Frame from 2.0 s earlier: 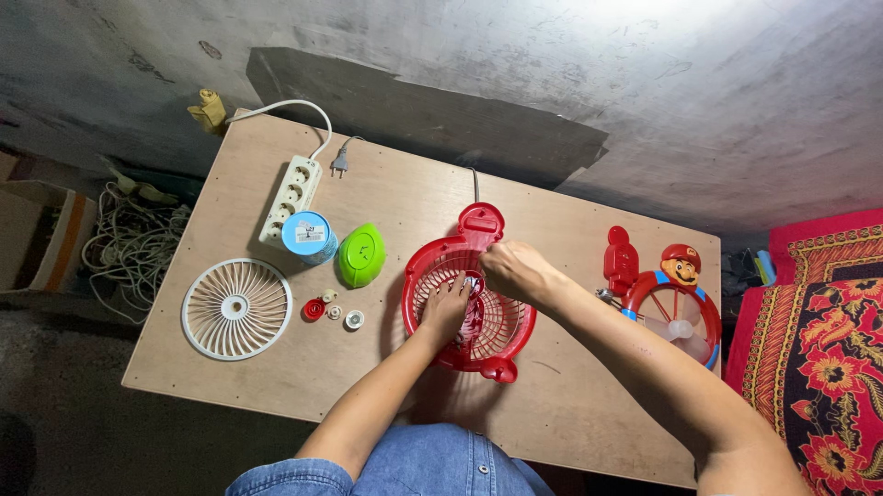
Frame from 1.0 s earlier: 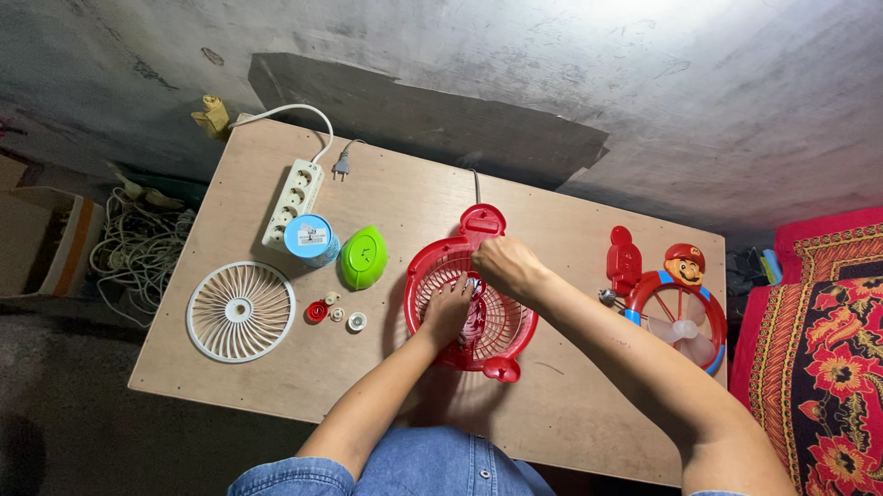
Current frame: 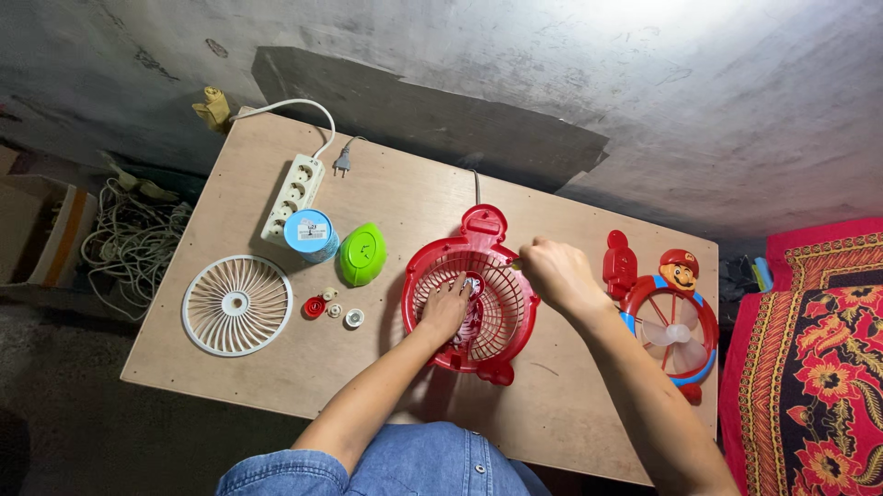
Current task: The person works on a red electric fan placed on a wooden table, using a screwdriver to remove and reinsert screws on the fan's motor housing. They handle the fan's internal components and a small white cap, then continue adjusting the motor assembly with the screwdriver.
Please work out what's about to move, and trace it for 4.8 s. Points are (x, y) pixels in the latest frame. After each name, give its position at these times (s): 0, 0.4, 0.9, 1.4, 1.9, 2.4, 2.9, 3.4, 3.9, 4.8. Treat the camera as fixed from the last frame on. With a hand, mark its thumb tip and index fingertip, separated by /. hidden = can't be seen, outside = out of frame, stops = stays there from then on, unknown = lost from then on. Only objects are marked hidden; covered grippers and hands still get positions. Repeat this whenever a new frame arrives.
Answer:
yellow and black screwdriver: (519, 263) (524, 275) (470, 267) (439, 269) (435, 278) (457, 291) (498, 294) (501, 300) (506, 303) (495, 320)
red fan housing with motor: (470, 304) (470, 303) (472, 304) (472, 304) (472, 304) (472, 304) (497, 308) (497, 300) stops
left hand: (462, 308)/(466, 283) (465, 314)/(468, 280) (391, 264)/(393, 251) (357, 259)/(360, 259) (366, 225)/(370, 222) (388, 260)/(392, 252) (437, 290)/(432, 273) (424, 287)/(429, 274) (416, 290)/(422, 287) (414, 221)/(419, 213)
right hand: (523, 265)/(532, 266) (543, 298)/(541, 284) (486, 293)/(487, 279) (453, 292)/(455, 278) (453, 307)/(453, 289) (474, 319)/(474, 304) (510, 322)/(513, 308) (515, 324)/(516, 310) (525, 331)/(524, 315) (523, 361)/(528, 336)

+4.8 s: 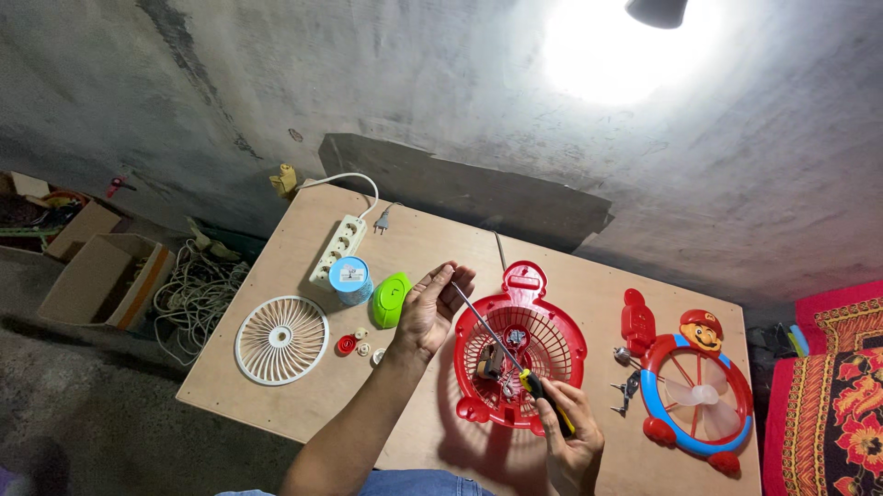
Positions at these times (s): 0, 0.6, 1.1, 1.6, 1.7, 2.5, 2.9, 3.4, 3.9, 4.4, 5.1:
yellow and black screwdriver: (516, 364) (521, 363) (525, 363) (535, 366) (538, 360) (589, 343) (602, 336) (571, 333) (567, 328) (562, 327) (533, 317)
left hand: (447, 272)/(452, 265) (454, 276)/(461, 269) (463, 280)/(471, 273) (484, 301)/(495, 301) (490, 298)/(502, 297) (507, 311)/(519, 311) (512, 360)/(502, 333) (513, 364)/(502, 335) (512, 363)/(503, 334) (512, 364)/(502, 335) (514, 339)/(520, 329)
right hand: (542, 405)/(547, 381) (542, 401)/(549, 378) (546, 398)/(548, 375) (554, 398)/(558, 378) (565, 397)/(573, 376) (615, 357)/(618, 347) (605, 335)/(607, 327) (562, 330)/(568, 321) (556, 325)/(563, 318) (549, 324)/(555, 314) (528, 317)/(539, 282)

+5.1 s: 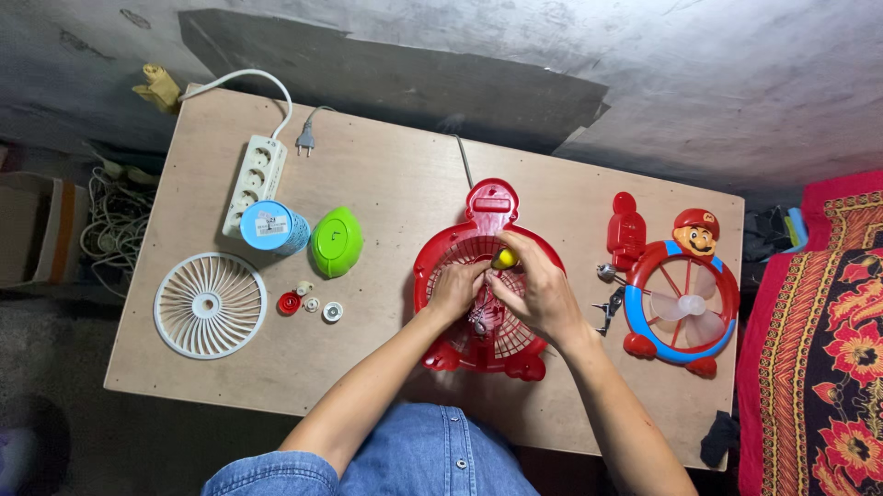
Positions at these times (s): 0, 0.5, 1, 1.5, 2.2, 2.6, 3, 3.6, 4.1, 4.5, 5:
left hand: (485, 274)/(491, 262) (493, 276)/(485, 251) (491, 276)/(497, 262) (497, 269)/(491, 253) (497, 270)/(498, 252) (504, 281)/(502, 238) (500, 268)/(500, 247) (502, 265)/(494, 249) (505, 273)/(494, 245) (498, 271)/(503, 255) (495, 265)/(495, 249)
right hand: (490, 279)/(502, 235) (477, 264)/(513, 264) (502, 280)/(493, 256) (495, 266)/(529, 259) (491, 275)/(514, 241) (493, 274)/(502, 253) (495, 268)/(506, 244) (492, 265)/(509, 242) (489, 260)/(516, 251) (499, 270)/(495, 254) (495, 274)/(491, 243)

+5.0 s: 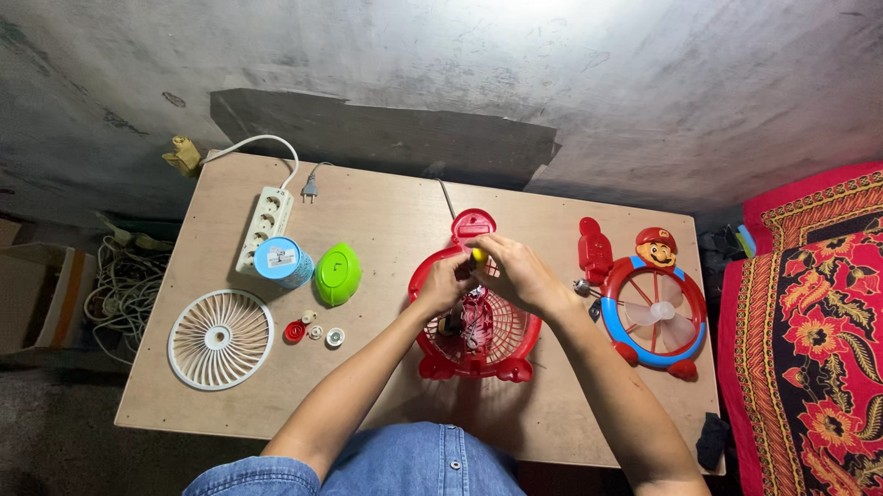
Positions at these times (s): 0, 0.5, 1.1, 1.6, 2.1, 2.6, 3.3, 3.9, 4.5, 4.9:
yellow and black screwdriver: (476, 258) (477, 260) (471, 261) (473, 259) (473, 270) (476, 258) (481, 260) (477, 264) (493, 255) (517, 259)
left hand: (477, 280)/(477, 266) (475, 281)/(468, 270) (480, 283)/(471, 268) (485, 288)/(476, 253) (478, 289)/(477, 279) (480, 277)/(472, 267) (476, 277)/(474, 266) (481, 281)/(472, 267) (465, 313)/(457, 291) (468, 305)/(462, 299)
right hand: (476, 273)/(471, 247) (464, 263)/(489, 254) (463, 256)/(485, 251) (467, 259)/(489, 249) (478, 267)/(465, 258) (463, 260)/(489, 251) (462, 258)/(491, 249) (461, 262)/(488, 254) (490, 263)/(492, 237) (517, 264)/(522, 240)

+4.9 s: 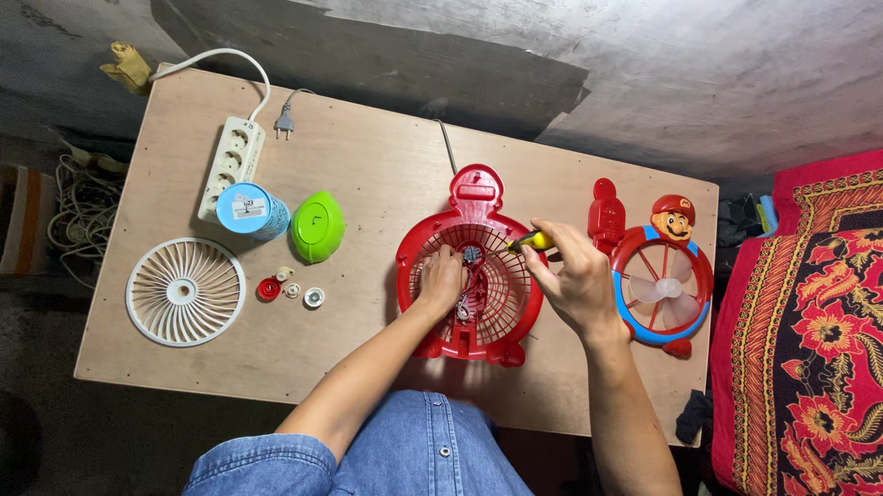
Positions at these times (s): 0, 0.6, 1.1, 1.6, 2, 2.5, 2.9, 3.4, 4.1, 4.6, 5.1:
yellow and black screwdriver: (527, 242) (529, 243) (514, 245) (498, 262) (487, 237) (476, 242) (490, 240) stops
left hand: (464, 269)/(458, 262) (464, 263)/(461, 258) (464, 267)/(461, 253) (467, 268)/(461, 249) (484, 256)/(470, 236) (478, 269)/(480, 218) (481, 257)/(481, 239) (494, 261)/(480, 224) (488, 252)/(481, 227) (488, 261)/(491, 218) (487, 255)/(489, 229)
right hand: (526, 248)/(535, 221) (534, 251)/(544, 224) (517, 252)/(524, 225) (491, 275)/(508, 257) (458, 232)/(506, 239) (481, 257)/(484, 236) (478, 246)/(503, 223) (470, 237)/(501, 233) (471, 243)/(496, 230) (485, 254)/(488, 238) (491, 263)/(480, 231)

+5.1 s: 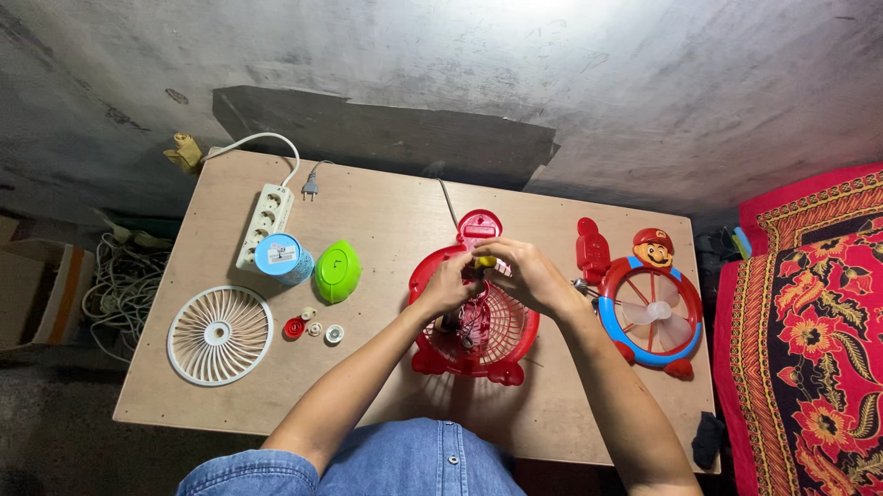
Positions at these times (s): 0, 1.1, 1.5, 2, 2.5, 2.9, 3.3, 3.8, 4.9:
yellow and black screwdriver: (483, 263) (490, 260) (485, 260) (474, 255) (448, 227) (501, 248) (605, 269) (563, 289) (566, 295)
left hand: (484, 282)/(484, 261) (489, 279)/(479, 261) (495, 286)/(487, 247) (482, 265)/(474, 253) (464, 235)/(463, 225) (514, 263)/(516, 234) (518, 272)/(515, 251) (544, 301)/(542, 277) (558, 296)/(554, 270)
right hand: (484, 276)/(474, 250) (479, 265)/(499, 254) (489, 267)/(483, 248) (504, 238)/(506, 229) (480, 277)/(484, 251) (508, 280)/(509, 266) (584, 300)/(591, 288) (543, 318)/(548, 313) (587, 319)/(595, 306)

